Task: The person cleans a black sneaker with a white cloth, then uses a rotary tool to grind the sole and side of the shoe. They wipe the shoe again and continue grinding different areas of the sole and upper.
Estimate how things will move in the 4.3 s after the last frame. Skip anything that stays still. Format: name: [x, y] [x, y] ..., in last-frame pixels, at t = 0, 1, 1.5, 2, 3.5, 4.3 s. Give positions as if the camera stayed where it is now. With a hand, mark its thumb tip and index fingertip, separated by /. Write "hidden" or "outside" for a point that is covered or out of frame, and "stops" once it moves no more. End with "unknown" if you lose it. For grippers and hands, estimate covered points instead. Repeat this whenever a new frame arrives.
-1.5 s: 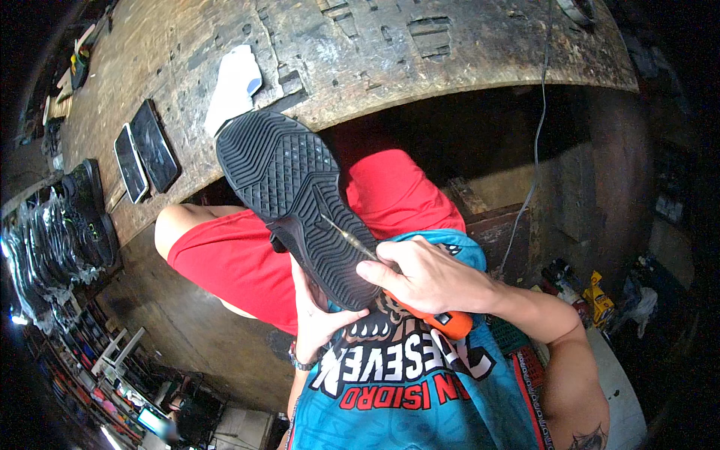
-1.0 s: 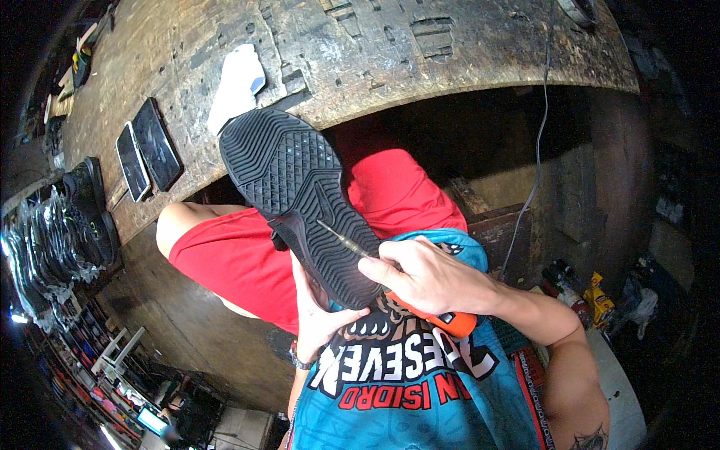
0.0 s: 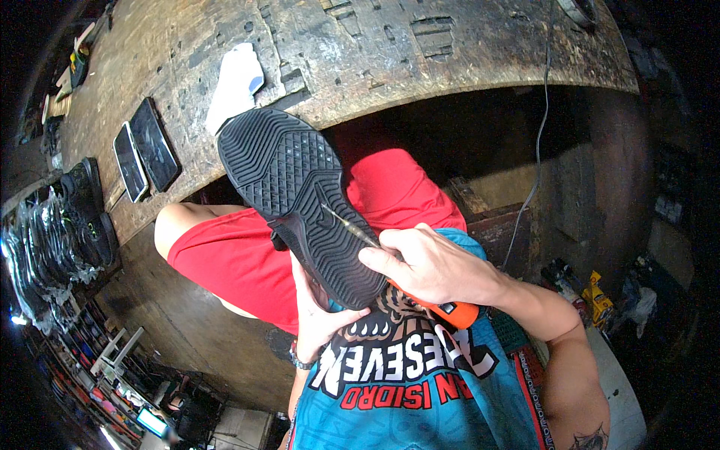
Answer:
orange rotary tool: [425, 296] [429, 288] [430, 287] [430, 290] [422, 274] [468, 172]
right hand: [365, 257]/[393, 265] [362, 268]/[395, 262] [362, 263]/[397, 261] [364, 272]/[399, 266] [370, 242]/[387, 229] [486, 212]/[468, 83]

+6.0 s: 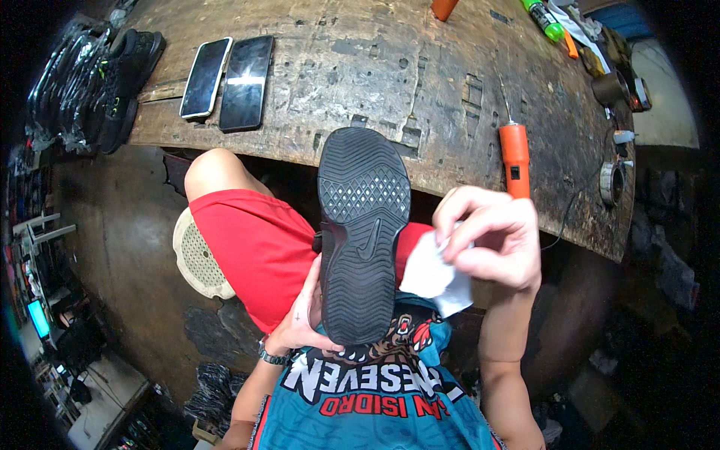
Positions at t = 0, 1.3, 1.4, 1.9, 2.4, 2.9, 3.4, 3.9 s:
black sneaker: [361, 234] [362, 234] [361, 232] [359, 219] [353, 218] [351, 219] [356, 213] [361, 210]
orange rotary tool: [515, 155] [515, 155] [515, 155] [515, 155] [515, 155] [515, 155] [519, 151] [560, 197]
white cloth: [435, 273] [408, 272] [408, 267] [394, 271] [416, 250] [461, 168] [443, 148] [443, 148]
left hand: [343, 351]/[319, 253] [356, 347]/[318, 257] [358, 342]/[320, 257] [353, 219]/[308, 162] [334, 195]/[310, 160] [293, 190]/[308, 163] [294, 190]/[313, 161] [292, 193]/[324, 155]
right hand: [449, 262]/[441, 245] [408, 257]/[404, 258] [410, 250]/[403, 251] [392, 257]/[387, 250] [403, 247]/[415, 225] [453, 155]/[468, 135] [506, 160]/[529, 130] [558, 217]/[564, 161]

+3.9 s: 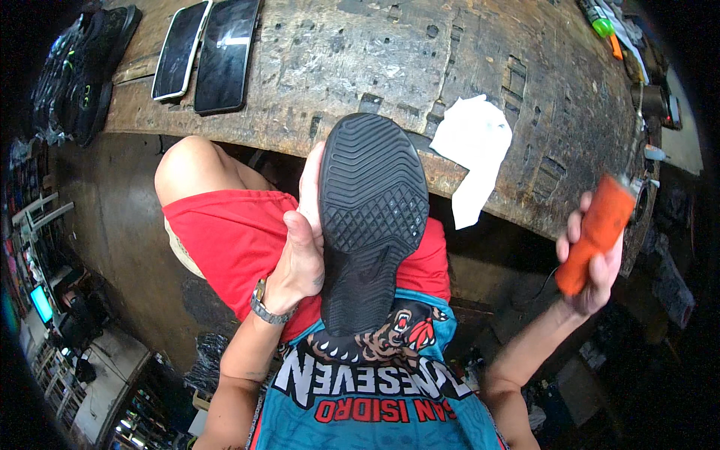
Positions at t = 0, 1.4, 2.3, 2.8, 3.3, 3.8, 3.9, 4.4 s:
black sneaker: [368, 223] [369, 236] stops
orange rotary tool: [597, 228] [461, 323] [499, 332] [501, 335] [489, 351] [473, 357] [474, 357] [458, 348]
left hand: [276, 214]/[324, 142] [326, 194]/[323, 143] [338, 215]/[322, 148] [334, 220]/[319, 147] [308, 238]/[325, 147] stops
right hand: [594, 258]/[607, 184] [436, 307]/[448, 284] [482, 262]/[465, 288] [482, 267]/[465, 292] [459, 292]/[453, 301] [430, 296]/[439, 315] [431, 296]/[438, 316] [418, 308]/[431, 311]

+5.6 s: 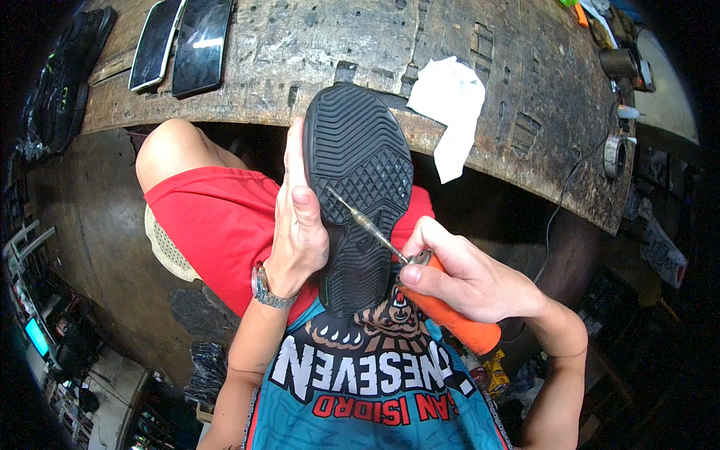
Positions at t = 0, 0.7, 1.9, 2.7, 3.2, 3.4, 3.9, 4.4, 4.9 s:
orange rotary tool: [441, 298] [435, 300] [440, 303] [437, 310] [435, 308] [431, 308] [438, 308] [470, 296] [474, 295]
right hand: [401, 273]/[414, 259] [393, 278]/[409, 260] [393, 291]/[413, 264] [397, 301]/[413, 275] [389, 298]/[406, 274] [386, 299]/[404, 276] [397, 304]/[412, 277] [440, 272]/[454, 260] [443, 262]/[458, 255]

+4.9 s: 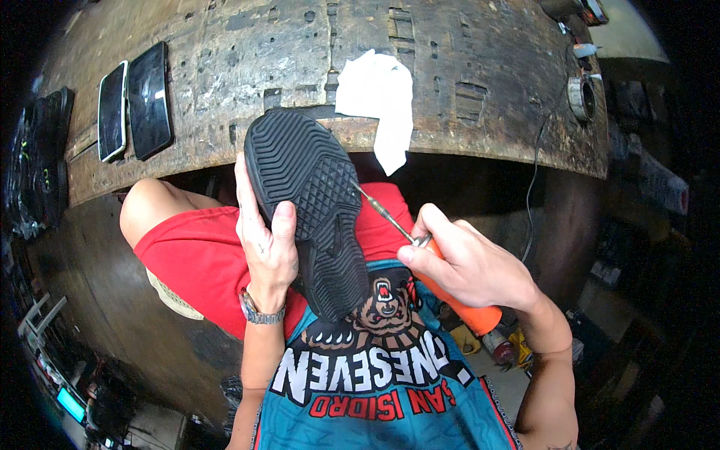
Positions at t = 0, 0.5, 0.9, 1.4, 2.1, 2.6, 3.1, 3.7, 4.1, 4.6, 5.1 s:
black sneaker: [312, 214] [315, 216] [315, 216] [305, 215] [303, 213] [289, 192] [287, 194] [293, 205] stops
orange rotary tool: [447, 278] [473, 267] [458, 269] [459, 221] [462, 170] [469, 171] [468, 172] [475, 144] [477, 124] [465, 120] [447, 112]
left hand: [288, 201]/[241, 152] [300, 200]/[244, 152] [300, 197]/[245, 151] [259, 193]/[244, 153] [332, 231]/[286, 166] [332, 237]/[332, 183] [328, 233]/[334, 195] [385, 304]/[387, 292] [417, 292]/[439, 255] [306, 257]/[258, 203] [340, 221]/[245, 156]
right hand: [404, 252]/[423, 242] [406, 233]/[436, 232] [397, 237]/[431, 230] [443, 221]/[454, 162] [454, 178]/[471, 125] [465, 178]/[477, 129] [466, 176]/[476, 127] [469, 153]/[483, 105] [468, 140]/[488, 87] [454, 134]/[474, 87] [434, 136]/[466, 85]

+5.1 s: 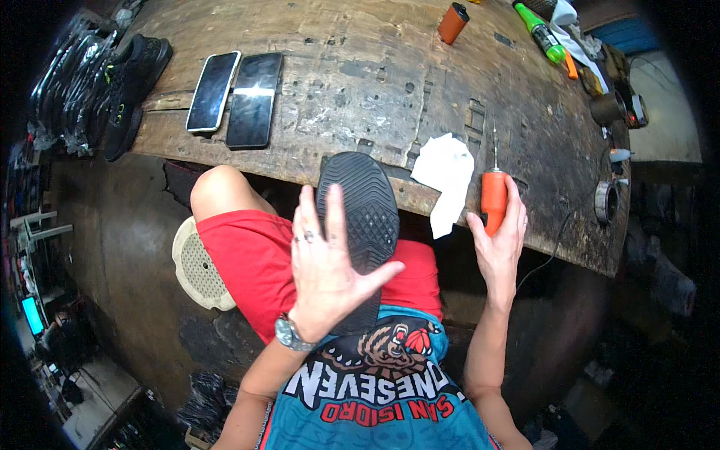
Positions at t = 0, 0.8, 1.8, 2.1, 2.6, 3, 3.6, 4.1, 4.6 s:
black sneaker: [360, 236] [345, 263] [335, 291] [314, 307] [314, 322] [345, 289] [326, 279] [324, 282] [327, 286]
white cloth: [446, 173] [437, 168] [392, 234] [430, 240] [435, 302] [433, 293] [398, 274] [399, 314] [392, 338]
left hand: [387, 263]/[334, 186] [355, 320]/[301, 225] [283, 328]/[312, 227] [278, 290]/[338, 247] [296, 296]/[332, 276] [314, 269]/[350, 257] [307, 273]/[346, 262] [323, 277]/[351, 260] [315, 287]/[346, 267]
right hand: [477, 215]/[513, 179] [445, 183]/[463, 160] [367, 188]/[363, 197] [424, 192]/[414, 192] [415, 292]/[399, 264] [429, 219]/[431, 211] [364, 279]/[387, 220] [362, 323]/[384, 252] [362, 351]/[379, 272]

